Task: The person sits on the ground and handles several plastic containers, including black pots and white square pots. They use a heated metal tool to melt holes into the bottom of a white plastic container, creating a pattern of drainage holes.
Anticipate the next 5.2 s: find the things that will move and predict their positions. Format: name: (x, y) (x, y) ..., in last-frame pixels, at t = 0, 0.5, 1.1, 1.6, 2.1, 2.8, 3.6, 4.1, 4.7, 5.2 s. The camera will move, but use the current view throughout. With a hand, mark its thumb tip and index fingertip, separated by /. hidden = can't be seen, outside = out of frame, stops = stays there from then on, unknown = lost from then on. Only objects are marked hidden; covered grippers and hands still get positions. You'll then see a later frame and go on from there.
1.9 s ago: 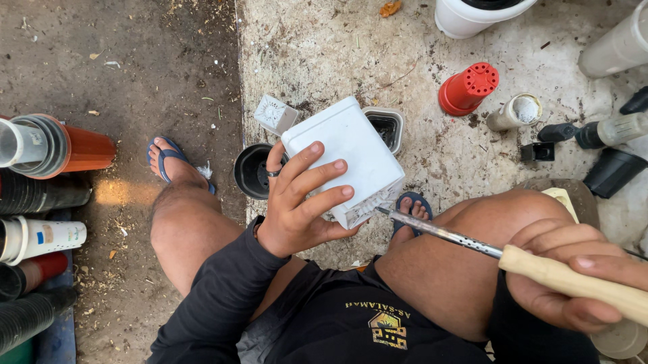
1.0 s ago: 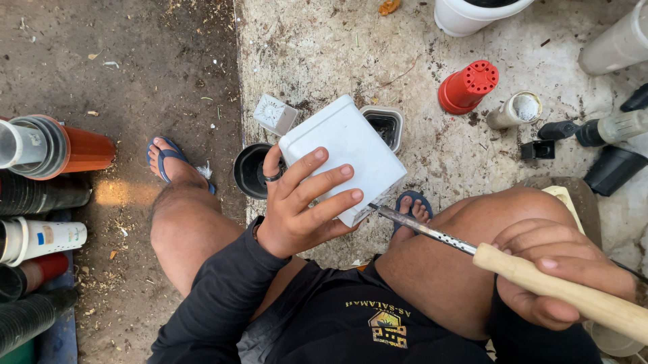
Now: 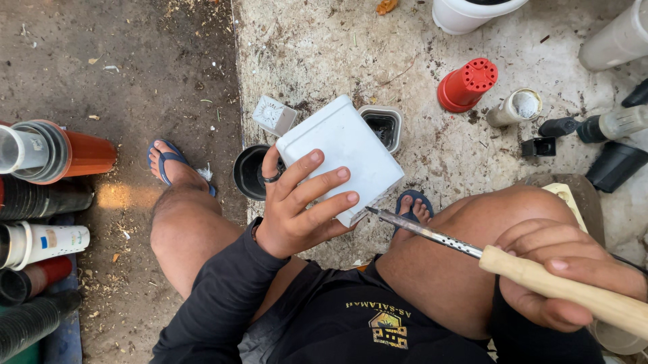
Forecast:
white square plastic pot: (340, 159) (343, 161) (344, 162) (339, 160) (339, 161) (340, 159) (337, 158) (337, 159) (336, 158) (325, 154)
soldering iron with wooden handle: (500, 263) (493, 261) (493, 263) (497, 266) (495, 259) (489, 261) (492, 261) (487, 261) (488, 264) (505, 268)
left hand: (362, 212)/(356, 198) (362, 214)/(359, 202) (361, 213)/(360, 203) (360, 214)/(355, 200) (360, 213)/(359, 198) (353, 203)/(366, 201) (358, 214)/(363, 199) (358, 209)/(364, 200) (357, 212)/(363, 200) (351, 212)/(341, 185)
right hand: (584, 329)/(567, 268) (564, 319)/(555, 261) (567, 316)/(557, 260) (578, 319)/(560, 262) (568, 321)/(560, 263) (538, 314)/(540, 261) (550, 321)/(548, 266) (542, 316)/(541, 263) (542, 321)/(539, 266) (581, 340)/(570, 280)

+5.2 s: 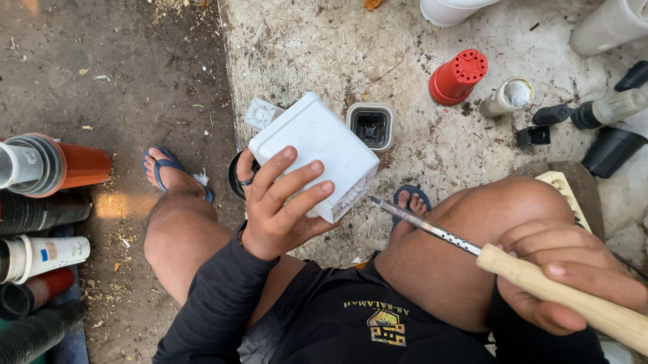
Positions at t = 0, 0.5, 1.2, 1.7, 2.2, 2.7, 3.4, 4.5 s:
soldering iron with wooden handle: (500, 263) (489, 262) (486, 263) (490, 264) (489, 266) (480, 263) (473, 260) (482, 263)
left hand: (344, 213)/(331, 186) (351, 214)/(329, 187) (352, 216)/(329, 187) (351, 215)/(325, 184) (350, 212)/(332, 189) (341, 207)/(352, 207) (336, 208)/(346, 206) (349, 215)/(329, 186)
right hand: (579, 334)/(566, 273) (555, 325)/(549, 266) (554, 328)/(548, 270) (563, 330)/(556, 272) (559, 329)/(553, 270) (541, 324)/(537, 266) (526, 303)/(523, 256) (550, 324)/(543, 265)

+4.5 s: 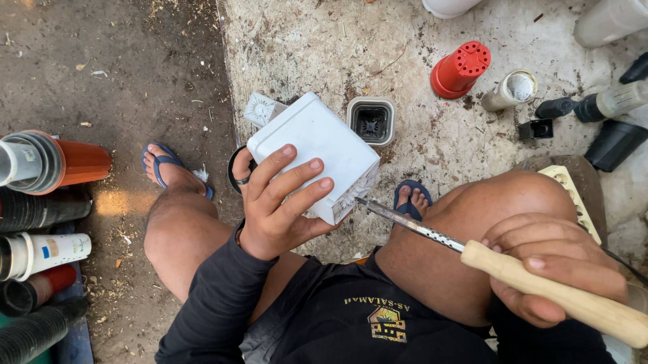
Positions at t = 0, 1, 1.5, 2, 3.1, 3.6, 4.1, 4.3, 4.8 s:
soldering iron with wooden handle: (486, 260) (521, 255) (492, 258) (485, 260) (621, 235) (501, 244) (488, 248) (485, 248) (479, 250)
left hand: (349, 212)/(329, 183) (347, 214)/(309, 183) (351, 217)/(316, 182) (352, 215)/(324, 181) (339, 203)/(311, 155) (342, 206)/(313, 164) (348, 212)/(321, 173) stops
right hand: (556, 322)/(548, 262) (625, 325)/(593, 257) (576, 315)/(560, 253) (560, 318)/(544, 257) outside/(618, 242) (593, 298)/(569, 238) (567, 300)/(554, 242) (557, 298)/(545, 241) (547, 302)/(543, 247)

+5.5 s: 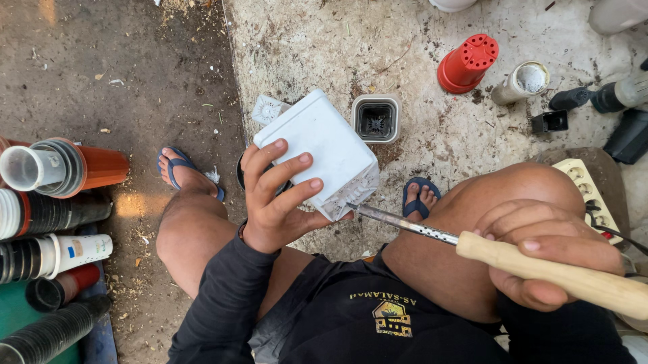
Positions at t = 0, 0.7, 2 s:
white square plastic pot: (318, 154) (343, 187) (346, 181)
soldering iron with wooden handle: (483, 250) (532, 209) (592, 168)
left hand: (351, 214)/(317, 182) (336, 234)/(315, 143) (356, 236)/(324, 154)
right hand: (561, 304)/(547, 246) (633, 261)/(605, 201) outside/(602, 183)

